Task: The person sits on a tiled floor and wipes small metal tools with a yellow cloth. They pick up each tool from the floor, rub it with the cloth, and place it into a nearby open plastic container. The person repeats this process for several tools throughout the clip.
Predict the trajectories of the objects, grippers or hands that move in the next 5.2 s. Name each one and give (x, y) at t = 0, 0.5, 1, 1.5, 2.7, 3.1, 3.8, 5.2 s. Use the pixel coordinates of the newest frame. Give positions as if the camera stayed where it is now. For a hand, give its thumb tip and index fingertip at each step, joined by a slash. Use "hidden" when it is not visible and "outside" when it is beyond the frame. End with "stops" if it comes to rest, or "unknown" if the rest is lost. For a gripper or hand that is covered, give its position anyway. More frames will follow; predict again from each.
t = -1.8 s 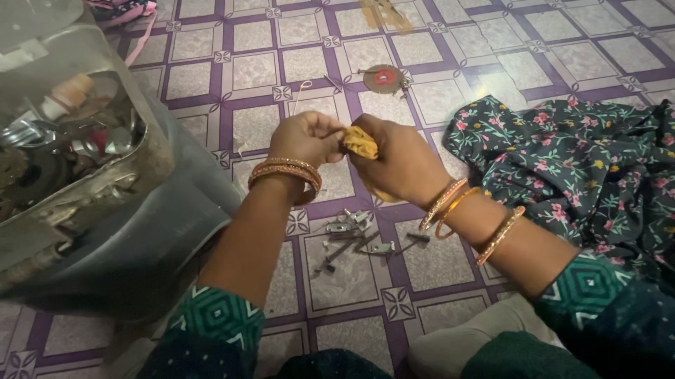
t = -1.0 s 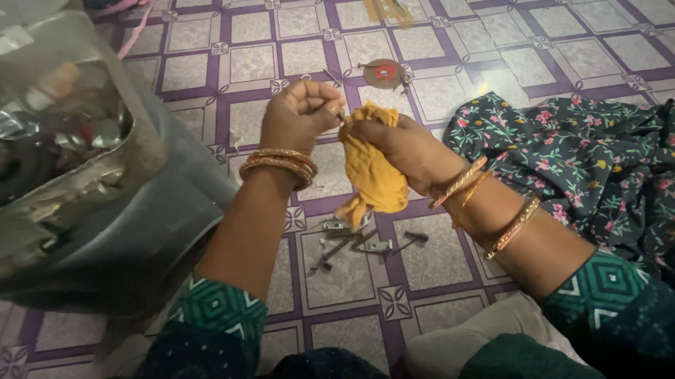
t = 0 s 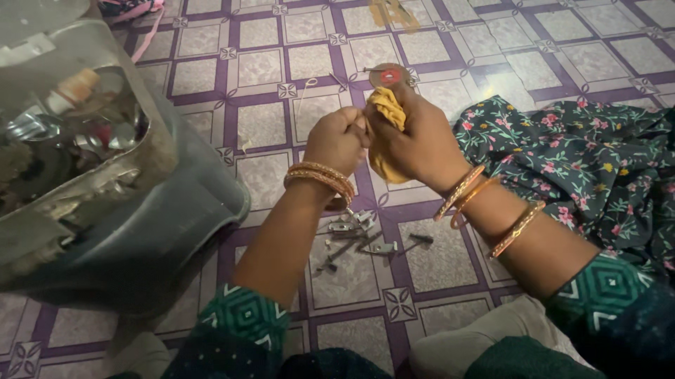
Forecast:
yellow cloth: (386, 126) (399, 121) (404, 119) (409, 120) (406, 120) (392, 149) (400, 130) (139, 105)
short thin metal rod: (360, 116) (377, 129) (380, 127) (377, 128) hidden hidden hidden (126, 93)
left hand: (367, 118)/(373, 131) (368, 127)/(377, 134) (376, 119)/(379, 132) (392, 129)/(376, 128) (377, 116)/(387, 127) (376, 126)/(390, 133) (377, 103)/(374, 114) (100, 71)/(107, 72)
right hand: (375, 116)/(378, 103) (388, 110)/(395, 101) (392, 101)/(401, 98) (397, 96)/(406, 99) (406, 78)/(408, 81) (387, 89)/(367, 112) (400, 82)/(389, 90) (131, 122)/(131, 97)

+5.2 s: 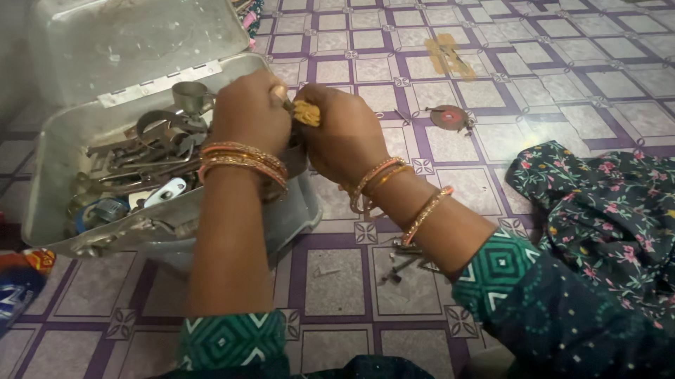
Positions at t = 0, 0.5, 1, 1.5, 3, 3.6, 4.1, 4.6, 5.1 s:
yellow cloth: (307, 116) (323, 135) (414, 192) (413, 245) (442, 219) (456, 190) (434, 199) (434, 182) (442, 176)
long dark metal rod: (401, 267) (401, 267) (401, 267) hidden (418, 185) (418, 176) (422, 162) (426, 146) (434, 138)
left hand: (279, 89)/(279, 91) (296, 100)/(295, 95) (378, 150)/(378, 152) (398, 260)/(390, 244) (417, 182)/(408, 185) (411, 166)/(409, 160) (420, 145)/(420, 140) (428, 142)/(424, 135) (429, 132)/(426, 127)
right hand: (300, 128)/(302, 109) (303, 129)/(304, 99) (390, 169)/(392, 156) (412, 251)/(407, 228) (434, 200)/(441, 185) (457, 146)/(461, 145) (434, 171)/(457, 134) (439, 156)/(434, 173) (446, 151)/(437, 169)

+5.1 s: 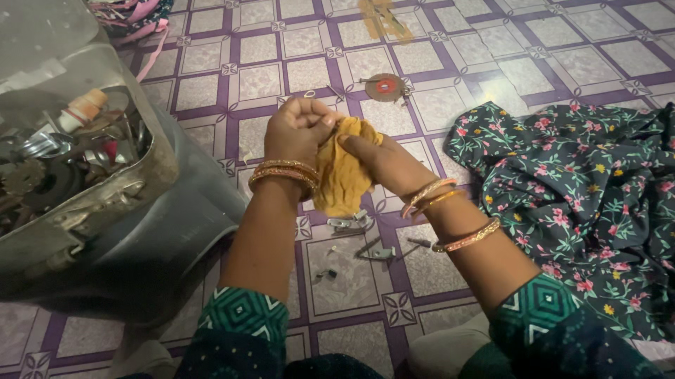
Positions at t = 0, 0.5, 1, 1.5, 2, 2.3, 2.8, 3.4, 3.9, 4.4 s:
yellow cloth: (346, 168) (344, 170) (359, 119) (382, 119) (383, 122) (382, 123) (369, 140) (323, 151) (167, 146) (145, 153)
long dark metal rod: (335, 125) hidden hidden hidden hidden hidden hidden (299, 125) (130, 92) (90, 108)
left hand: (330, 118)/(325, 113) (329, 107)/(339, 114) (341, 123)/(337, 123) (360, 128)/(359, 140) (357, 136)/(363, 146) (350, 131)/(353, 130) (347, 130)/(345, 130) (279, 123)/(289, 122) (130, 93)/(124, 85) (78, 100)/(51, 96)
right hand: (344, 140)/(343, 160) (345, 143)/(341, 155) (350, 119)/(349, 111) (371, 111)/(370, 98) (373, 110)/(372, 97) (373, 110)/(373, 93) (365, 115)/(363, 110) (315, 112)/(308, 108) (153, 141)/(155, 109) (122, 135)/(128, 105)

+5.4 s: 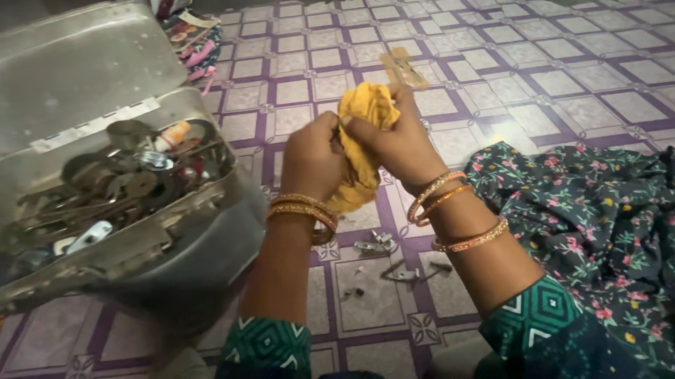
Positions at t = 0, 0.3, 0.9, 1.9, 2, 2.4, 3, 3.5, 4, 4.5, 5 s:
yellow cloth: (362, 142) (409, 149) (433, 243) (407, 221) (405, 208) (413, 230) (393, 225) (396, 195) (405, 178) (411, 200) (408, 200)
small shiny metal presser foot: (382, 238) (382, 238) hidden (388, 232) (388, 222) (402, 211) (380, 201) (379, 183) (380, 171) (404, 173) (401, 172)
left hand: (334, 140)/(337, 133) (387, 151)/(390, 144) (403, 252)/(398, 243) (391, 237)/(385, 226) (398, 233)/(388, 219) (413, 220)/(405, 206) (391, 211)/(386, 196) (383, 172)/(381, 174) (379, 172)/(372, 163) (404, 179)/(400, 162) (397, 177)/(401, 162)
right hand: (351, 122)/(369, 98) (391, 148)/(388, 138) (423, 231)/(428, 217) (409, 231)/(408, 208) (404, 220)/(406, 195) (409, 183)/(399, 187) (398, 192)/(397, 182) (395, 183)/(395, 170) (411, 156)/(402, 165) (413, 163)/(403, 165) (408, 162)/(404, 162)

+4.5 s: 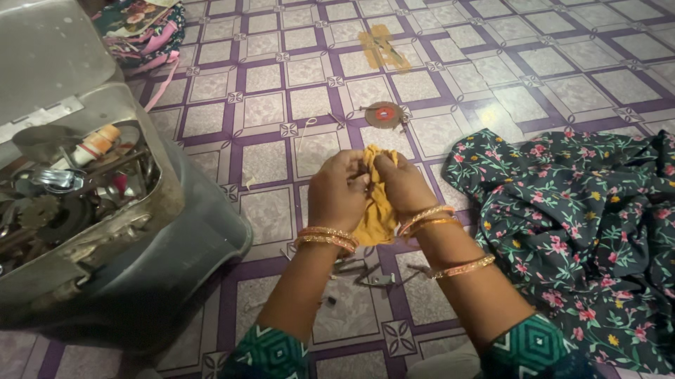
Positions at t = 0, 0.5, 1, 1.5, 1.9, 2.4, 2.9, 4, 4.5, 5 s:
yellow cloth: (377, 198) (373, 199) (375, 182) (370, 179) (374, 183) (362, 185) (352, 175) (351, 178) (341, 181) (350, 175)
small shiny metal presser foot: (364, 171) (360, 169) (359, 162) (348, 152) (355, 158) (348, 165) hidden hidden (323, 163) (329, 158)
left hand: (366, 176)/(362, 158) (359, 175)/(362, 157) (355, 175)/(360, 152) (353, 157)/(350, 137) (358, 153)/(356, 147) (337, 151)/(342, 158) (337, 157)/(344, 153) (329, 141)/(341, 137) (314, 142)/(332, 135) (327, 138)/(345, 139)
right hand: (378, 157)/(368, 159) (371, 157)/(369, 156) (367, 159)/(371, 154) (369, 153)/(370, 147) (370, 154)/(376, 148) (357, 154)/(351, 155) (350, 161)/(358, 150) (346, 162)/(348, 150) (340, 173)/(346, 153) (348, 160)/(356, 150)

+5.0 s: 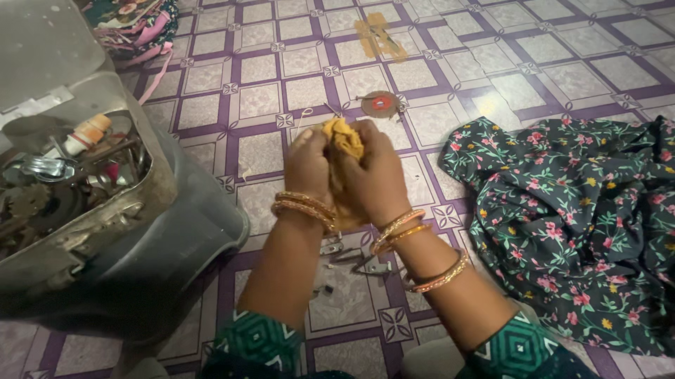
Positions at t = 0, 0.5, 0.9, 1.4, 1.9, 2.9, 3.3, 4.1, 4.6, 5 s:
yellow cloth: (342, 163) (335, 160) (349, 153) (366, 145) (350, 149) (354, 141) (368, 137) (348, 135) (277, 114) (133, 115)
small shiny metal presser foot: (321, 147) (327, 142) (332, 137) (348, 137) (343, 133) (331, 124) (346, 129) (326, 112) (251, 83) (85, 69)
left hand: (318, 127)/(337, 127) (322, 129)/(317, 123) (329, 135)/(328, 123) (348, 142)/(346, 132) (336, 136)/(340, 119) (331, 127)/(330, 113) (344, 131)/(344, 117) (323, 118)/(322, 105) (244, 90)/(245, 70) (72, 70)/(72, 48)
right hand: (339, 148)/(347, 138) (328, 154)/(340, 133) (348, 147)/(358, 123) (364, 140)/(377, 109) (347, 151)/(356, 120) (350, 135)/(359, 118) (364, 126)/(375, 105) (338, 123)/(349, 104) (254, 94)/(263, 66) (84, 92)/(95, 51)

